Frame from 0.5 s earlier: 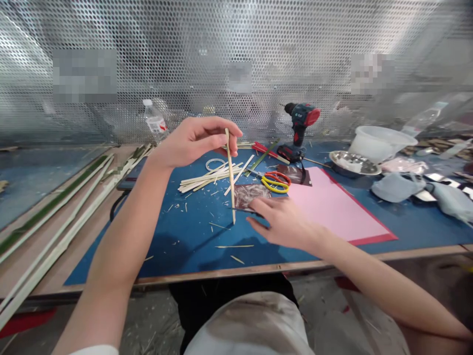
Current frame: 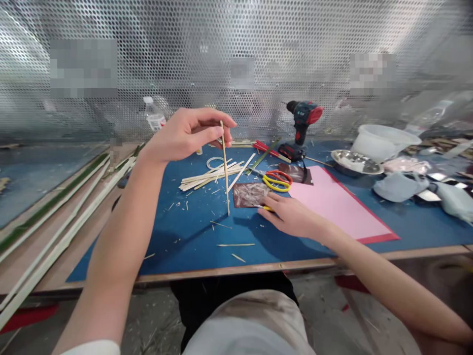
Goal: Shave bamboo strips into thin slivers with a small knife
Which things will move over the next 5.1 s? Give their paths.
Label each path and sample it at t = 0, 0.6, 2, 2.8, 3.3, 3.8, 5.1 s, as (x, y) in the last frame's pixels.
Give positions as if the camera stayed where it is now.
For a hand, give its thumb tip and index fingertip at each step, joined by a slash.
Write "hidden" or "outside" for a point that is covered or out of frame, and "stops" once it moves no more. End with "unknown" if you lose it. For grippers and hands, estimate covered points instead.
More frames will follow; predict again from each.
yellow-handled knife: (269, 208) (294, 215) (291, 209) (236, 188) (236, 192) (230, 210) (229, 205)
left hand: (226, 134)/(237, 130) (230, 134)/(240, 129) (230, 136)/(233, 128) (226, 133)/(227, 132) stops
right hand: (262, 210)/(264, 210) (216, 269)/(225, 223) (276, 212)/(278, 215) (233, 189)/(240, 186) (232, 194)/(241, 196) (230, 211)/(239, 211) (221, 207)/(218, 196)

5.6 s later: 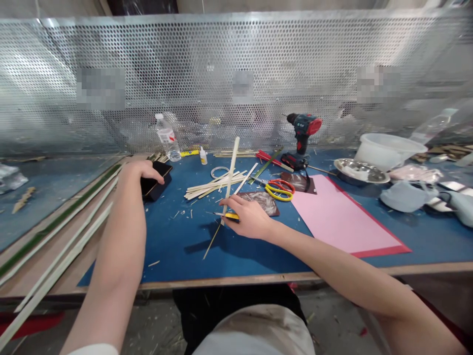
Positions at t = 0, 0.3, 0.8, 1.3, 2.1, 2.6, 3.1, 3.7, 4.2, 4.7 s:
flat bamboo strip: (230, 180) (231, 180) (231, 180) (231, 182) (225, 181) (222, 178) stops
yellow-handled knife: (232, 216) (232, 216) (231, 216) (232, 216) (231, 216) (234, 217) (236, 200) (237, 206) (234, 206) (233, 216)
smartphone: hidden (157, 172) (169, 156) (157, 172) (146, 183) stops
right hand: (224, 218)/(221, 205) (224, 219)/(221, 205) (225, 219)/(221, 204) (225, 220)/(221, 204) (226, 217)/(219, 205) (228, 217)/(217, 204) (235, 201)/(233, 196) (234, 207)/(238, 208) (231, 207)/(237, 207) (234, 218)/(240, 220)

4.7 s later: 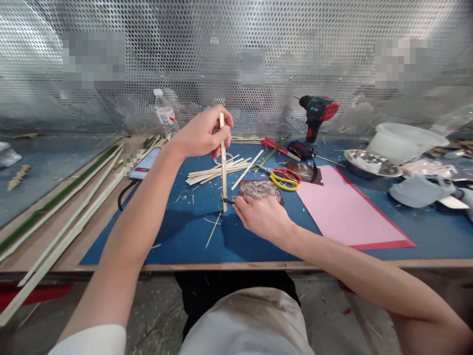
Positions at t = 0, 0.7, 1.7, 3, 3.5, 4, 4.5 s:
flat bamboo strip: (224, 164) (224, 161) (227, 164) (234, 150) (232, 163) (231, 165) (230, 167)
yellow-handled knife: (236, 203) (237, 209) (240, 184) (267, 170) (240, 192) (246, 183) (246, 188)
left hand: (232, 134)/(236, 126) (232, 131)/(237, 126) (241, 133)/(231, 136) (224, 139)/(223, 138) (245, 111)/(243, 125) (239, 95)/(252, 137) (232, 96)/(245, 136)
right hand: (238, 206)/(244, 207) (239, 213)/(244, 212) (237, 184)/(247, 188) (258, 176)/(265, 180) (233, 194)/(235, 192) (241, 183)/(247, 184) (239, 188)/(248, 191)

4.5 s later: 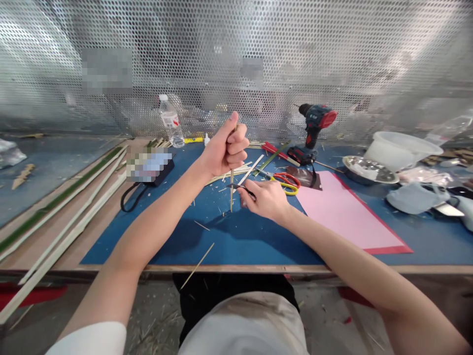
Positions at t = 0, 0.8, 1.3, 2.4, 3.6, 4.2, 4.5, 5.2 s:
flat bamboo strip: (232, 170) (227, 163) (231, 165) (230, 165) (227, 166) stops
yellow-handled knife: (247, 191) (245, 209) (249, 191) (245, 197) (246, 203) (246, 208) stops
left hand: (236, 104)/(247, 141) (228, 108)/(229, 135) (234, 108)/(233, 135) (230, 111)/(231, 134) (227, 112)/(228, 134) (222, 112)/(219, 134) stops
right hand: (240, 191)/(248, 194) (241, 209)/(249, 208) (244, 191)/(251, 193) (243, 197)/(251, 198) (243, 204)/(247, 201) (241, 208)/(249, 208) (239, 208)/(249, 208) (242, 209)/(241, 203)

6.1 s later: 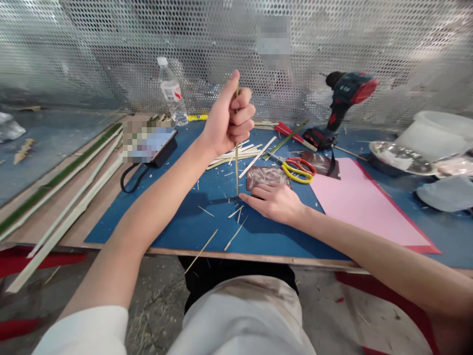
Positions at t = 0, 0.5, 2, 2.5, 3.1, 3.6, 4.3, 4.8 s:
flat bamboo strip: (236, 146) (233, 144) (243, 146) (240, 143) (236, 147) (237, 147) (250, 153) (250, 152)
yellow-handled knife: (253, 200) (255, 201) (255, 184) (256, 201) (253, 201) (252, 200) (262, 179) (259, 204)
left hand: (235, 71)/(235, 104) (227, 74)/(224, 107) (247, 69)/(245, 108) (245, 68)/(244, 109) (235, 86)/(240, 111) (235, 86)/(238, 112) (259, 81)/(255, 114) (257, 82)/(255, 114)
right hand: (254, 199)/(241, 194) (256, 202)/(243, 199) (261, 187)/(247, 179) (257, 205)/(244, 198) (255, 207)/(243, 196) (256, 204)/(245, 194) (265, 185)/(252, 176) (258, 208)/(244, 202)

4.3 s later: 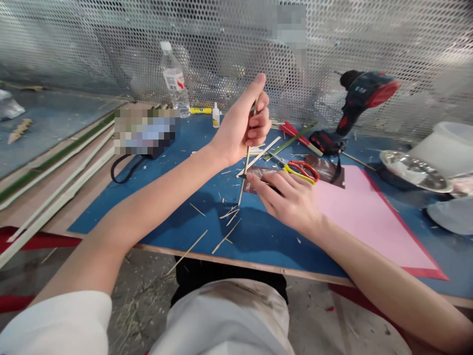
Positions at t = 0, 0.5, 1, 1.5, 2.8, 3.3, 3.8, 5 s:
flat bamboo strip: (248, 153) (247, 152) (241, 143) (252, 141) (260, 147) stops
yellow-handled knife: (259, 181) (253, 208) (255, 206) (297, 174) (281, 154) (287, 151) (283, 144) (286, 153)
left hand: (263, 70)/(256, 109) (260, 72)/(255, 108) (230, 62)/(239, 103) (226, 100)/(227, 106) (264, 163)/(263, 163) (267, 93)/(269, 103) (276, 94)/(281, 74) (276, 97)/(282, 76)
right hand: (261, 188)/(248, 178) (252, 212)/(238, 204) (254, 205)/(245, 193) (287, 177)/(281, 171) (270, 155)/(264, 152) (269, 153)/(263, 149) (275, 142)/(272, 139) (274, 142)/(269, 146)

